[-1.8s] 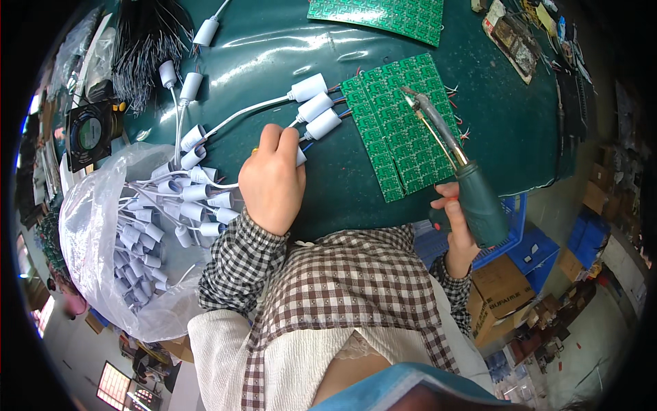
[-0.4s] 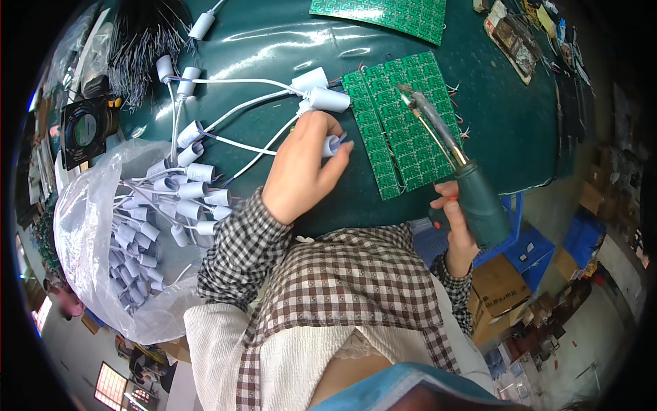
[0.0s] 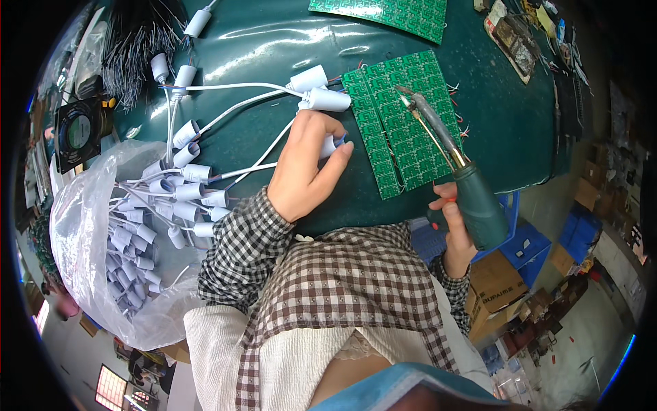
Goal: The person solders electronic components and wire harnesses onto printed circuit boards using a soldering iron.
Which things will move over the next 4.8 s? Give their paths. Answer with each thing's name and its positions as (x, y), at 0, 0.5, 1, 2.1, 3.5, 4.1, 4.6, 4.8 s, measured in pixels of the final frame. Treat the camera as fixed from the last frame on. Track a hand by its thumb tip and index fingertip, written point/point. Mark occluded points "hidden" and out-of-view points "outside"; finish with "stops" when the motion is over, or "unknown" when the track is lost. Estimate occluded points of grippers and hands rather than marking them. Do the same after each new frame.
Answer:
green soldering gun: (473, 191) (475, 186) (452, 176) (473, 188) (436, 205) (438, 209) (438, 205) (438, 204)
white socket with cable: (325, 147) (343, 174) (365, 197) (334, 122) (334, 123) hidden hidden hidden
left hand: (348, 147)/(336, 131) (366, 171)/(361, 167) (380, 202)/(383, 191) (341, 124)/(337, 120) stops
right hand: (450, 201)/(447, 184) (432, 199)/(452, 162) (393, 191)/(411, 165) (440, 199)/(442, 177) (398, 224)/(422, 188) (398, 226)/(423, 191) (397, 223)/(423, 187) (398, 221)/(424, 184)

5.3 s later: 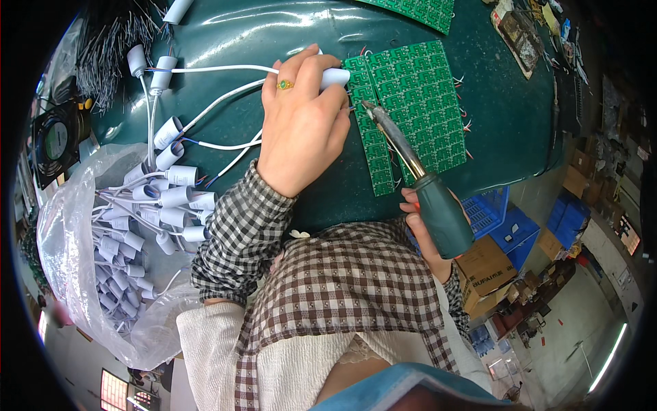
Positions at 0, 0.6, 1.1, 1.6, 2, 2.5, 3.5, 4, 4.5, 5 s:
green soldering gun: (436, 198) (436, 198) (436, 198) (433, 195) (434, 197) (436, 196) (465, 186) (471, 190) (470, 193) (471, 196)
white socket with cable: (162, 73) (162, 73) (162, 73) (162, 73) (162, 73) (162, 73) (162, 73) (145, 67) (340, 144) (334, 150)
right hand: (395, 216)/(421, 178) (394, 217)/(421, 180) (395, 216)/(420, 178) (394, 215)/(417, 180) (394, 215)/(418, 178) (395, 215)/(419, 178) (432, 203)/(436, 185) (442, 202)/(440, 186) (437, 205)/(444, 181) (440, 211)/(441, 191)

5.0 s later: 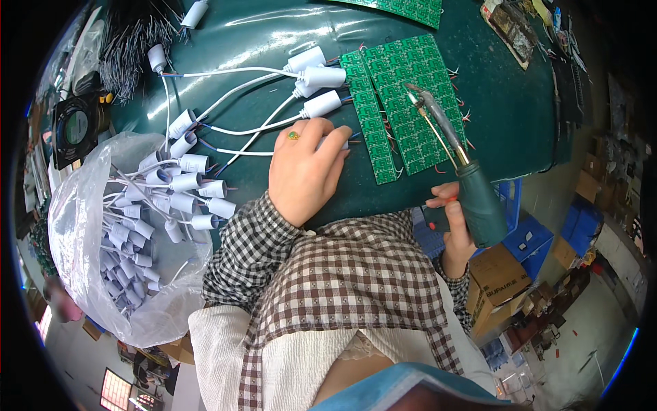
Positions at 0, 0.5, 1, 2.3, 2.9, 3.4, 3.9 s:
green soldering gun: (475, 188) (476, 188) (470, 193) (439, 200) (435, 199) (442, 199) (443, 198)
left hand: (342, 153)/(347, 133) (340, 136)/(340, 127) (344, 115)/(343, 112) stops
right hand: (445, 204)/(445, 184) (444, 203)/(448, 180) (433, 209)/(444, 178) (401, 221)/(422, 186) (398, 221)/(417, 190) (402, 218)/(426, 181) (403, 216)/(427, 180)

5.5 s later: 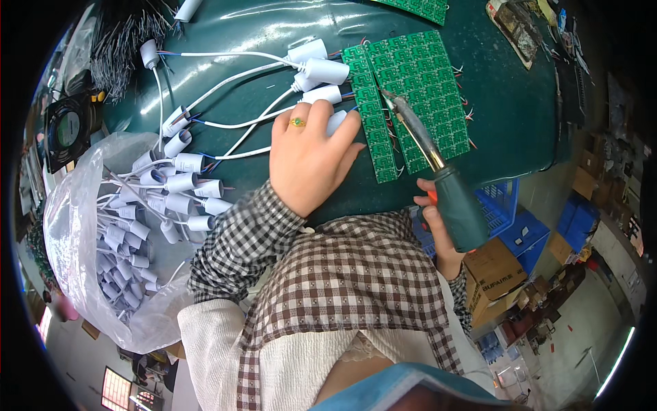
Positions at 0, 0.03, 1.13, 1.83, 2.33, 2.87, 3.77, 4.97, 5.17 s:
green soldering gun: (454, 192) (454, 192) (456, 193) (455, 194) (448, 197) (437, 195) (438, 196) (482, 154) (486, 168)
left hand: (346, 140)/(357, 118) (350, 138)/(359, 117) (345, 127)/(349, 114) (337, 124)/(340, 119) (341, 116)/(342, 110) (344, 114)/(345, 110) unknown
right hand: (415, 208)/(436, 173) (414, 209)/(436, 173) (416, 209)/(439, 173) (413, 210)/(437, 172) (406, 214)/(429, 177) (398, 214)/(420, 179) (398, 216)/(417, 182) (466, 167)/(460, 154) (464, 178)/(458, 166)

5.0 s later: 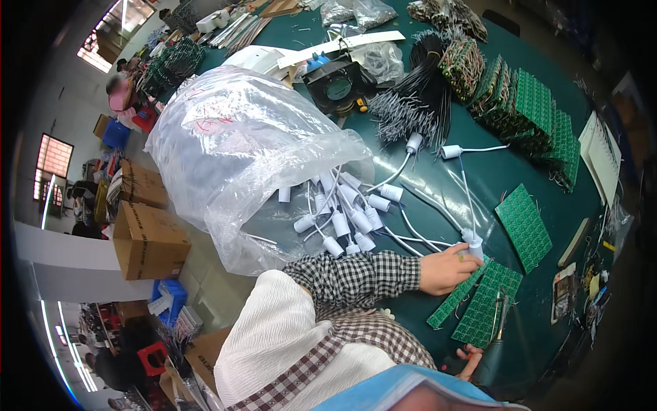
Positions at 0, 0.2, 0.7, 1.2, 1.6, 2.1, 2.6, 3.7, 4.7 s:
green soldering gun: (494, 351) (492, 359) (490, 367) (490, 368) (482, 370) (477, 371) (475, 370) stops
white socket with cable: hidden hidden (456, 274) (456, 274) (456, 274) (456, 274) (456, 274) (456, 274) (476, 269)
white socket with cable: (391, 192) (391, 192) (391, 192) (392, 184) (440, 242) (436, 290) (444, 283) (429, 272) (443, 278)
left hand: (457, 286)/(465, 279) (456, 289)/(463, 282) (445, 290)/(463, 276) (388, 184)/(396, 171) (435, 250)/(463, 252) (440, 298)/(449, 287) (448, 288)/(452, 283) (433, 278)/(442, 267) (444, 282)/(460, 269)
right hand: (480, 354)/(481, 345) (475, 358)/(476, 350) (477, 365)/(480, 356) (473, 366)/(477, 356) (466, 367)/(471, 358) (460, 369)/(465, 358) (458, 369)/(461, 357) stops

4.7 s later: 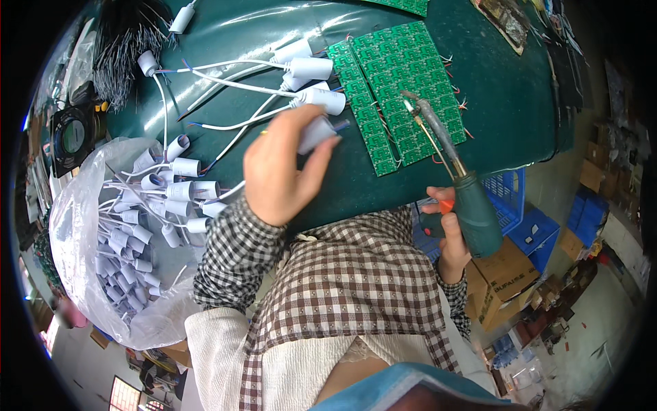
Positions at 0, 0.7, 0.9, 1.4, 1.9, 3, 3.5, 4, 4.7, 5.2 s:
green soldering gun: (472, 198) (469, 199) (467, 199) (466, 200) (448, 204) (442, 202) stops
white socket with cable: (315, 135) (320, 136) (329, 130) (335, 126) (336, 125) (339, 121) stops
left hand: (324, 137)/(319, 106) (337, 132)/(329, 125) (344, 128)/(337, 121) (349, 126)/(341, 118) (348, 124)/(341, 117) (350, 119)/(343, 114) unknown
right hand: (445, 214)/(438, 187) (441, 216)/(433, 188) (440, 215)/(433, 187) (431, 221)/(438, 185) (420, 220)/(420, 196) (413, 217)/(415, 209) (410, 217)/(416, 204) (402, 222)/(423, 187) (411, 218)/(420, 187) (411, 218)/(416, 198)

